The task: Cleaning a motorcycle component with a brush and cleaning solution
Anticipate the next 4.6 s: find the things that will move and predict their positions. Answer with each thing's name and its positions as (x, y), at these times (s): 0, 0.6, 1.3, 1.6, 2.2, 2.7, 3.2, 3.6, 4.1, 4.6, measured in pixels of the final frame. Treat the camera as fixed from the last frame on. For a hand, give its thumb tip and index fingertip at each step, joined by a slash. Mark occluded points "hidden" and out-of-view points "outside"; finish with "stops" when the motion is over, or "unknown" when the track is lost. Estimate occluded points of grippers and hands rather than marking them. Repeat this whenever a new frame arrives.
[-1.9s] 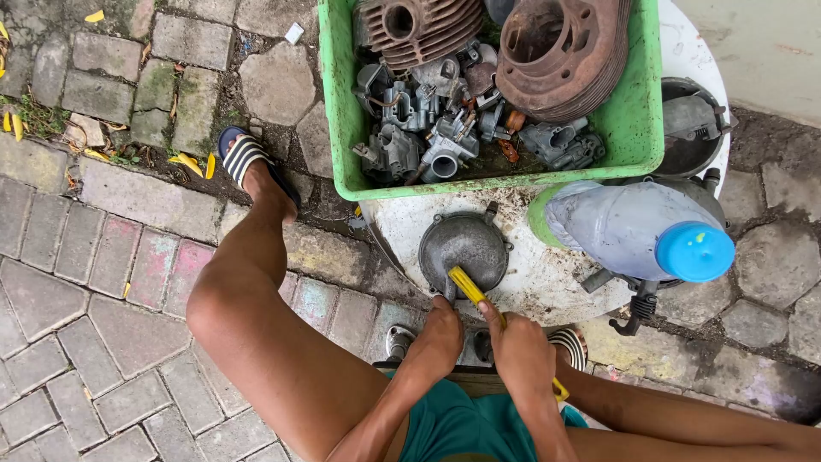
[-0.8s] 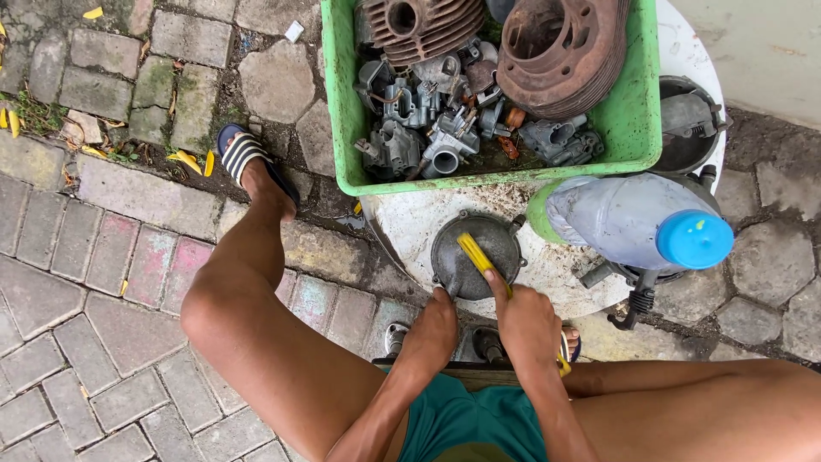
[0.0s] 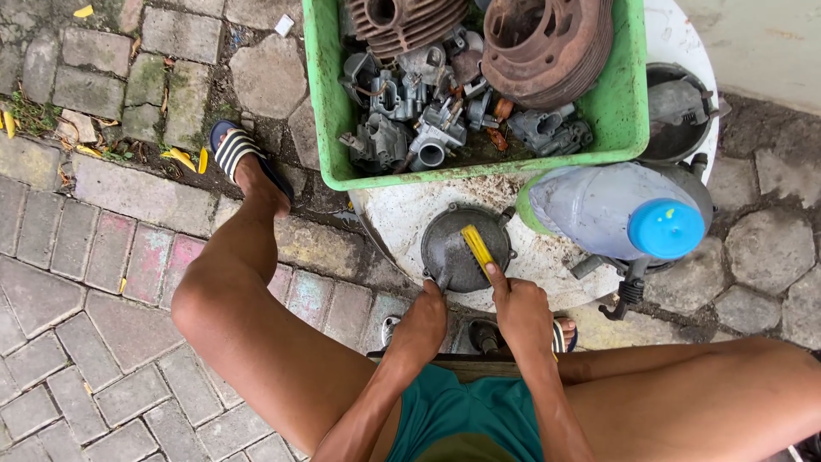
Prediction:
yellow-handled wire brush: (503, 290) (500, 327) (503, 280) (498, 283) (491, 317) (506, 308) (503, 295) (499, 305) (498, 286) (505, 270)
left hand: (423, 316)/(429, 288) (425, 311)/(433, 293) (422, 314)/(428, 283) (424, 311)/(428, 283) (446, 307)/(429, 288) (424, 313)/(429, 286) (426, 309)/(427, 286) (427, 310)/(429, 282) (439, 312)/(430, 288) (438, 314)/(428, 288)
right hand: (488, 273)/(499, 318) (491, 304)/(487, 340) (494, 267)/(491, 306) (490, 262)/(493, 307) (483, 298)/(481, 332) (500, 294)/(495, 327) (495, 277)/(489, 314) (487, 287)/(492, 322) (478, 266)/(487, 308) (491, 249)/(494, 292)

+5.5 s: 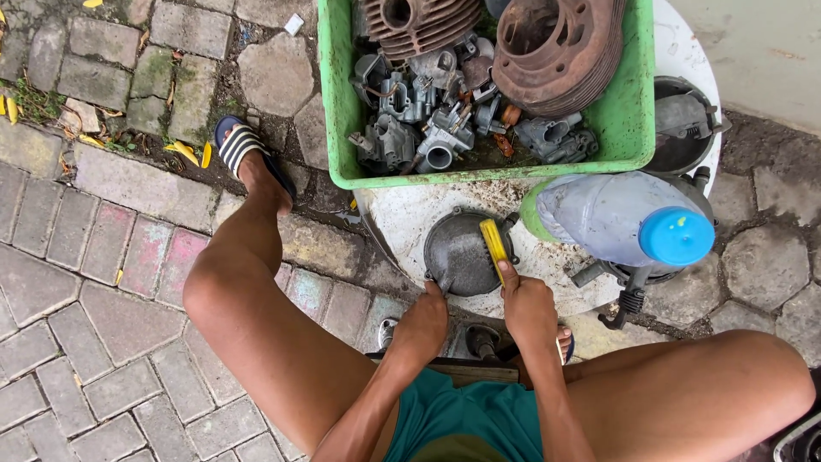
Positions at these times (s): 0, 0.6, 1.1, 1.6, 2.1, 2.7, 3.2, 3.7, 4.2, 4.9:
yellow-handled wire brush: (514, 282) (508, 319) (505, 320) (504, 313) (507, 297) (508, 288) (504, 300) (502, 313) (518, 284) (556, 291)
left hand: (424, 315)/(430, 287) (425, 313)/(430, 286) (428, 313)/(430, 290) (426, 316)/(431, 288) (427, 314)/(435, 301) (424, 317)/(432, 289) (440, 317)/(431, 295) (442, 317)/(430, 296) (441, 311)/(430, 292) (444, 283)/(417, 291)
right hand: (503, 263)/(501, 303) (499, 303)/(501, 345) (493, 303)/(493, 342) (495, 297)/(494, 331) (500, 279)/(496, 314) (501, 271)/(497, 310) (494, 283)/(490, 322) (503, 297)/(490, 335) (506, 264)/(502, 301) (547, 293)/(566, 277)

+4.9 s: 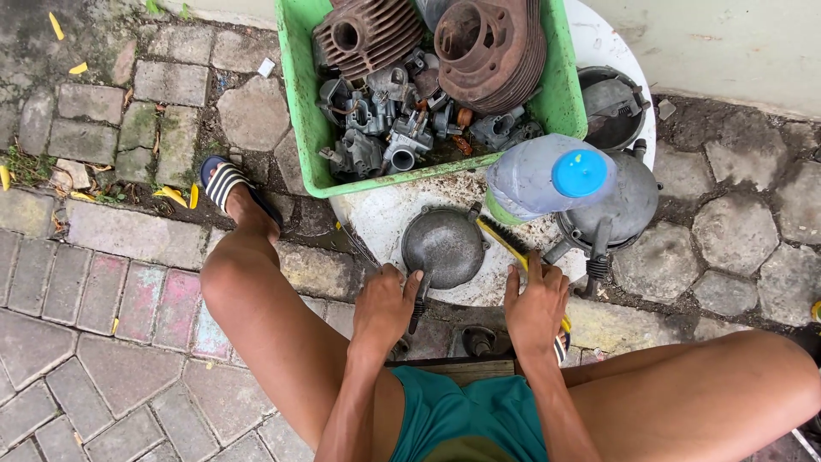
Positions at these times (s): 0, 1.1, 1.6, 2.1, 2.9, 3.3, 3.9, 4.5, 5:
plastic bottle with blue cap: (539, 177) (543, 180) (484, 187) (521, 209) (570, 279) (554, 302) (536, 300) (524, 289) (517, 307)
left hand: (420, 272)/(398, 286) (502, 197)/(509, 145) (453, 181)/(452, 156) (427, 201)/(442, 170) (445, 218)/(443, 211) (432, 265)/(443, 219) (448, 295)/(419, 241) (464, 290)/(416, 240) (457, 294)/(402, 256)
right hand: (518, 271)/(534, 254) (531, 198)/(540, 146) (486, 185)/(487, 151) (541, 181)/(538, 150) (568, 298)/(575, 254) (540, 307)/(554, 275) (521, 300)/(535, 287) (507, 293)/(527, 277) (503, 309)/(516, 289)

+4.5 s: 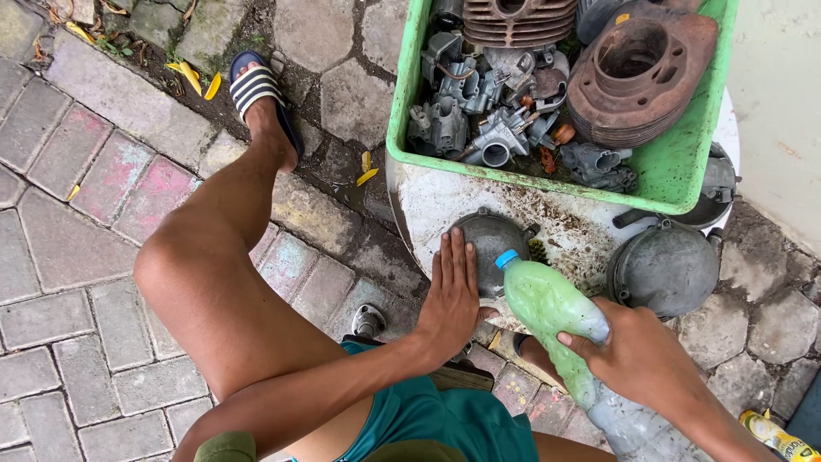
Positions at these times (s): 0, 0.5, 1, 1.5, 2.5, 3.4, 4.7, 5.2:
yellow-handled wire brush: (539, 257) (539, 257) (539, 257) (539, 257) (539, 257) (539, 257) (586, 305) (580, 309)
plastic bottle with blue cap: (577, 340) (560, 353) (564, 360) (568, 372) (602, 354) (735, 280) (675, 246) (675, 246)
left hand: (497, 310)/(473, 244) (486, 310)/(449, 254) (487, 323)/(458, 265) (484, 332)/(469, 271) (516, 313)/(505, 251) (637, 285)/(662, 216) (513, 235)/(500, 202) (483, 275)/(456, 223)
right hand: (560, 339)/(581, 328) (548, 352)/(562, 334) (551, 363)/(563, 356) (562, 378)/(575, 379) (578, 352)/(585, 340) (676, 344)/(702, 316) (548, 314)/(568, 289) (544, 316)/(553, 284)

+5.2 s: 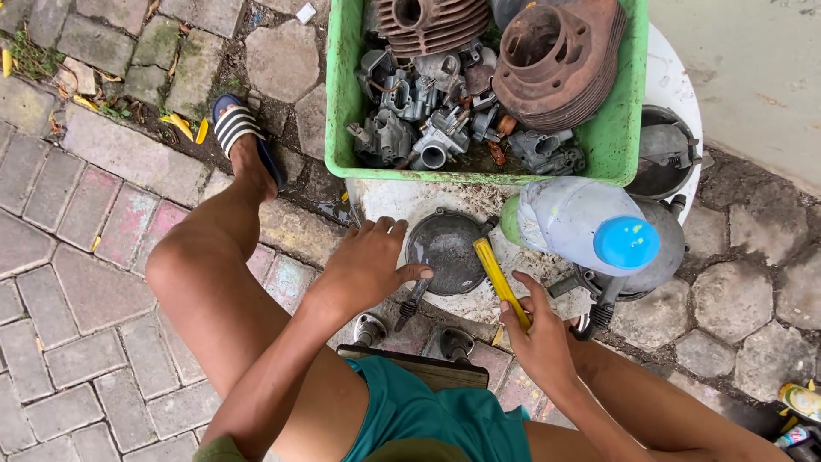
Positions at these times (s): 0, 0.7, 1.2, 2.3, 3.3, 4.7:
yellow-handled wire brush: (505, 295) (483, 325) (473, 309) (461, 333) (459, 320) (483, 308)
left hand: (429, 273)/(404, 226) (438, 283)/(440, 223) (430, 277)/(421, 215) (429, 288)/(406, 230) (422, 287)/(408, 278) (402, 281)/(420, 222)
right hand: (502, 307)/(511, 274) (475, 341)/(476, 305) (466, 323)/(465, 280) (452, 353)/(450, 311) (456, 351)/(444, 304) (474, 323)/(484, 282)

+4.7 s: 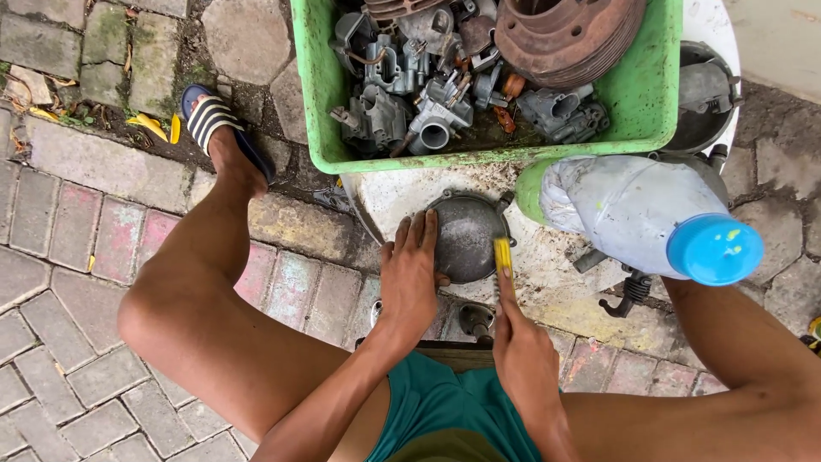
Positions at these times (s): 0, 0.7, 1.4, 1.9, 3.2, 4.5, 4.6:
yellow-handled wire brush: (509, 300) (495, 238) (488, 310) (476, 305) (479, 229) (491, 284) (493, 241)
left hand: (416, 275)/(428, 211) (443, 278)/(427, 212) (429, 272)/(423, 211) (409, 272)/(419, 214) (425, 275)/(426, 221) (426, 274)/(422, 216) (444, 279)/(428, 223)
right hand: (500, 316)/(507, 271) (485, 247)/(482, 223) (476, 328)/(474, 282) (468, 327)/(461, 285) (471, 243)/(464, 210) (478, 298)/(486, 256) (483, 255)/(488, 217)

